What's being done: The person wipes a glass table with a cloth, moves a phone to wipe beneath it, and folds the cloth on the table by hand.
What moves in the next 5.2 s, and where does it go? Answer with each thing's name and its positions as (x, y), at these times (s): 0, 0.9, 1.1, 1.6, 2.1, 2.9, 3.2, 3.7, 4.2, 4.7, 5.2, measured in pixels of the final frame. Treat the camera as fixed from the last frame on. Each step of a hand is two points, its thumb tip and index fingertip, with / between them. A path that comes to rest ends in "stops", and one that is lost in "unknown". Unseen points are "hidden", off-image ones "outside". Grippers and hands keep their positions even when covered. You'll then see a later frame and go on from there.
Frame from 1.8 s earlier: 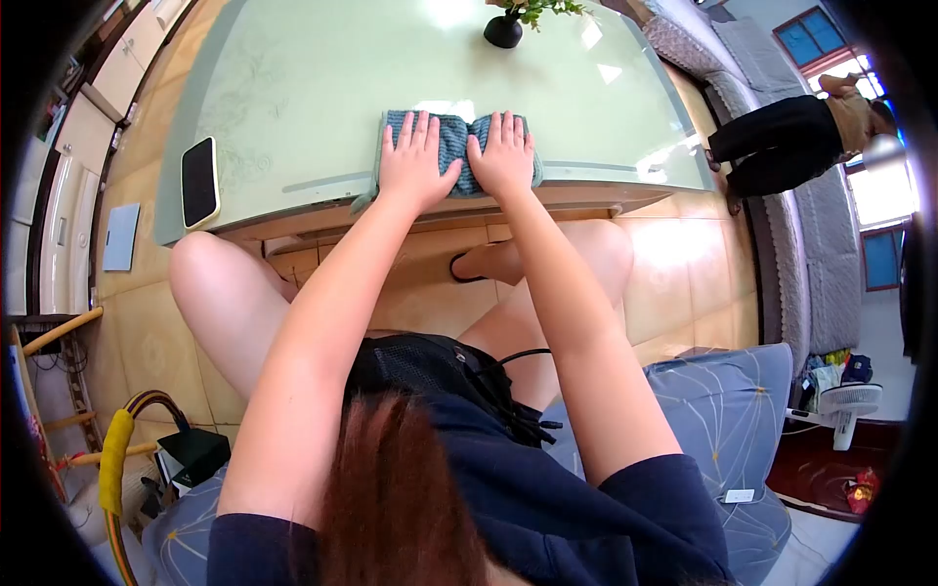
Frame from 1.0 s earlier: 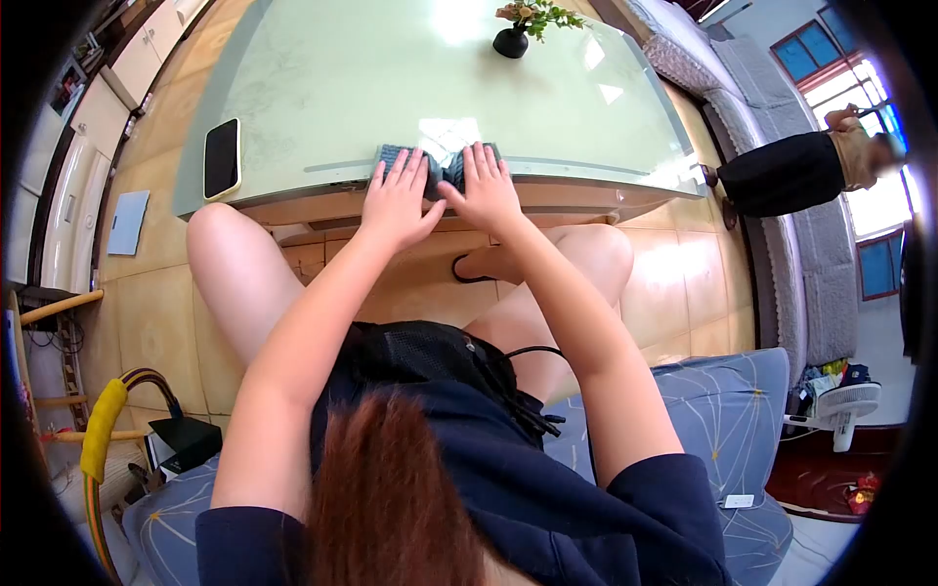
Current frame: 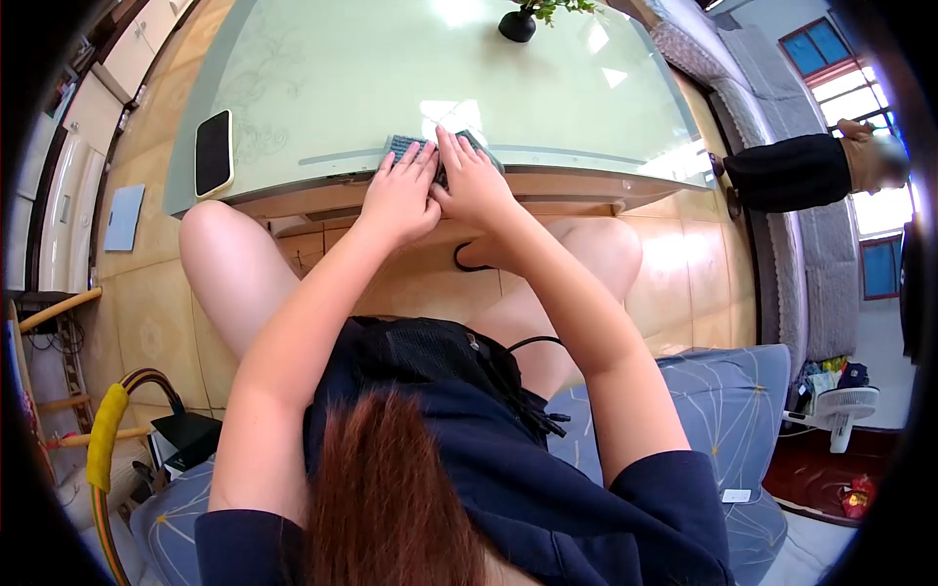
blue-green striped cloth: (438, 158) (468, 152) (467, 146) (428, 117) (419, 102) (412, 132) (411, 144) (408, 154) (403, 163) (410, 132) (413, 84)
left hand: (428, 195)/(431, 150) (459, 176)/(443, 131) (463, 155)/(446, 115) (416, 119)/(396, 84) (405, 105)/(388, 71) (398, 139)/(378, 102) (397, 154)/(376, 114) (394, 182)/(373, 134) (392, 185)/(364, 146) (402, 129)/(366, 100) (408, 80)/(388, 52)

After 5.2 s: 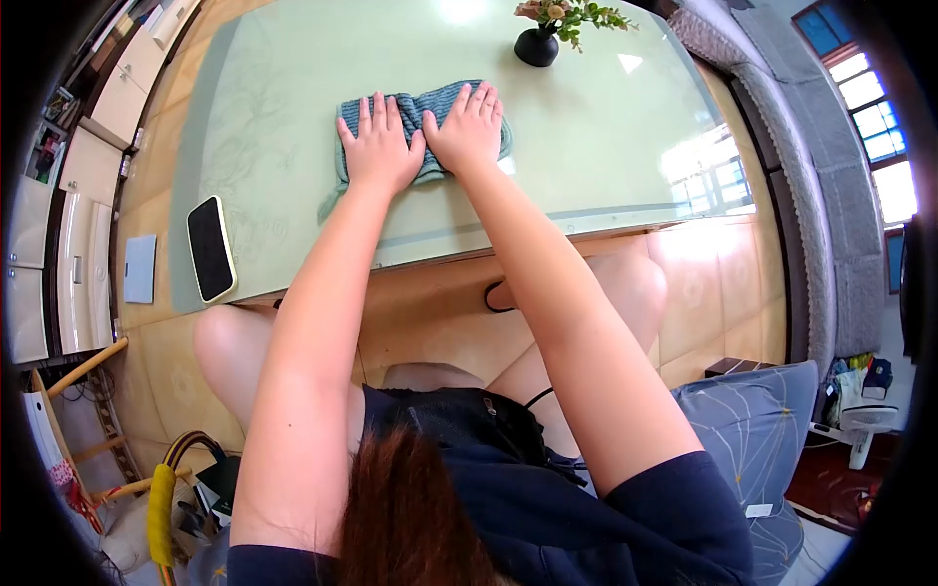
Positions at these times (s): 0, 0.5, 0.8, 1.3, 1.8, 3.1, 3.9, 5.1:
blue-green striped cloth: (421, 135) (419, 145) (424, 177) (427, 218) (427, 231) (498, 145) (480, 182) (460, 233)
left hand: (414, 132)/(386, 98) (414, 148)/(397, 113) (416, 179)/(398, 140) (420, 230)/(397, 187) (430, 260)/(399, 214) unknown
right hand: (428, 114)/(474, 84) (423, 130)/(453, 94) (427, 161)/(456, 120) (431, 206)/(467, 159) (434, 224)/(484, 179) (512, 114)/(552, 100) (484, 161)/(524, 133) (467, 228)/(512, 188)

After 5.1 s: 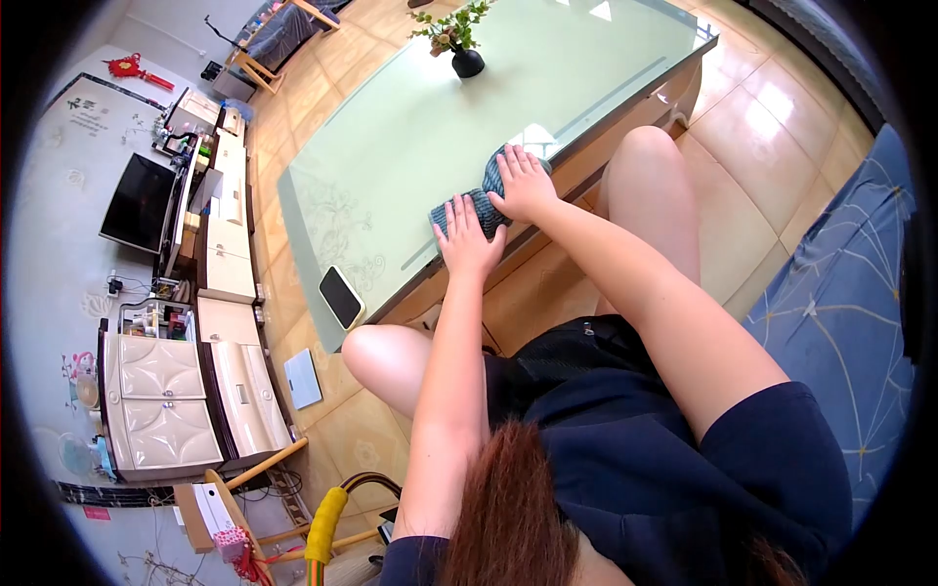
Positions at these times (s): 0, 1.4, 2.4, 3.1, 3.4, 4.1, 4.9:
blue-green striped cloth: (491, 201) (393, 214) (322, 187) (395, 94) (403, 108) (434, 174) (455, 208)
right hand: (491, 194)/(503, 153) (391, 200)/(401, 163) (314, 179)/(316, 160) (390, 85)/(392, 69) (400, 99)/(403, 80) (431, 165)/(431, 138) unknown

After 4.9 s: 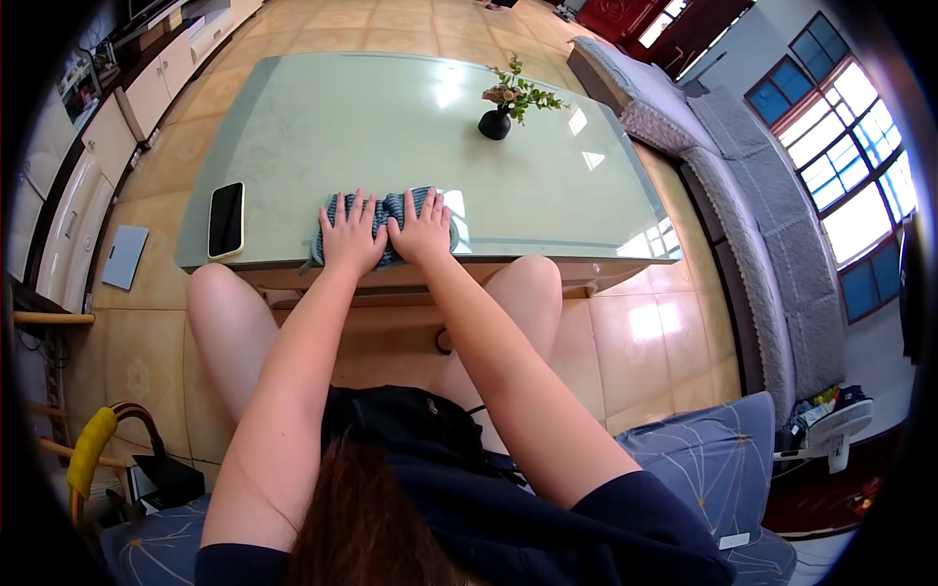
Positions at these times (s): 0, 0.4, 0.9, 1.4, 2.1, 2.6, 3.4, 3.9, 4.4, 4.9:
blue-green striped cloth: (387, 227) (385, 223) (386, 213) (388, 206) (360, 206) (358, 206) (350, 204) (352, 205) (352, 203) (368, 208)
left hand: (381, 227)/(369, 196) (381, 222)/(372, 191) (382, 208)/(376, 179) (381, 200)/(375, 172) (351, 206)/(333, 176) (348, 206)/(333, 176) (348, 206)/(332, 177) (341, 199)/(316, 175) (343, 205)/(320, 175) (358, 214)/(336, 186)

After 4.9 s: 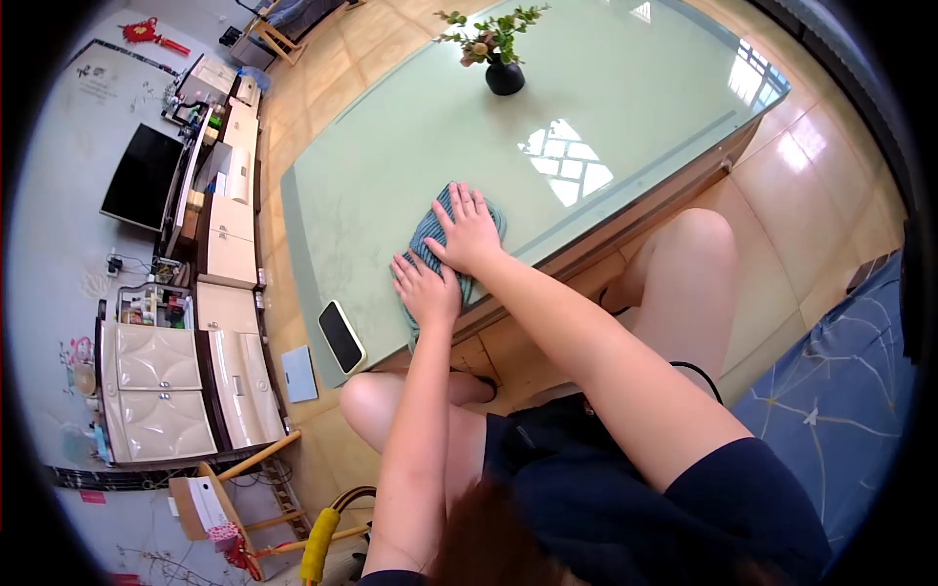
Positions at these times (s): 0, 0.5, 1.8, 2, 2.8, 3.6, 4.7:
blue-green striped cloth: (447, 252) (576, 158) (553, 138) (541, 121) (538, 124) (535, 211) (484, 188)
left hand: (441, 263)/(406, 251) (576, 163)/(538, 137) (547, 141)/(516, 121) (538, 122)/(508, 107) (534, 127)/(505, 110) unknown
right hand: (429, 239)/(439, 199) (574, 137)/(588, 108) (547, 117)/(554, 89) unknown

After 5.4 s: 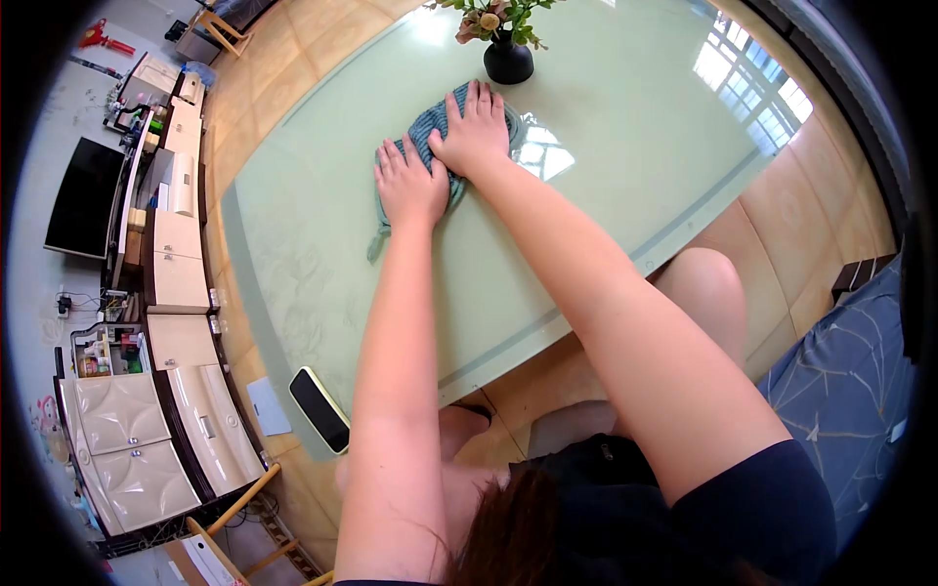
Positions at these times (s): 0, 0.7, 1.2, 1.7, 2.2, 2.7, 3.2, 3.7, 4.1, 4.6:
blue-green striped cloth: (441, 152) (404, 100) (414, 157) (454, 267) (481, 314) (488, 330) (470, 296) (429, 240) (397, 196) (369, 158)
right hand: (434, 130)/(454, 90) (400, 76)/(408, 51) (407, 138)/(405, 112) (449, 248)/(447, 205) (479, 310)/(480, 260) (485, 329)/(490, 271) (464, 286)/(477, 228) (421, 221)/(431, 172) (388, 175)/(396, 134) unknown

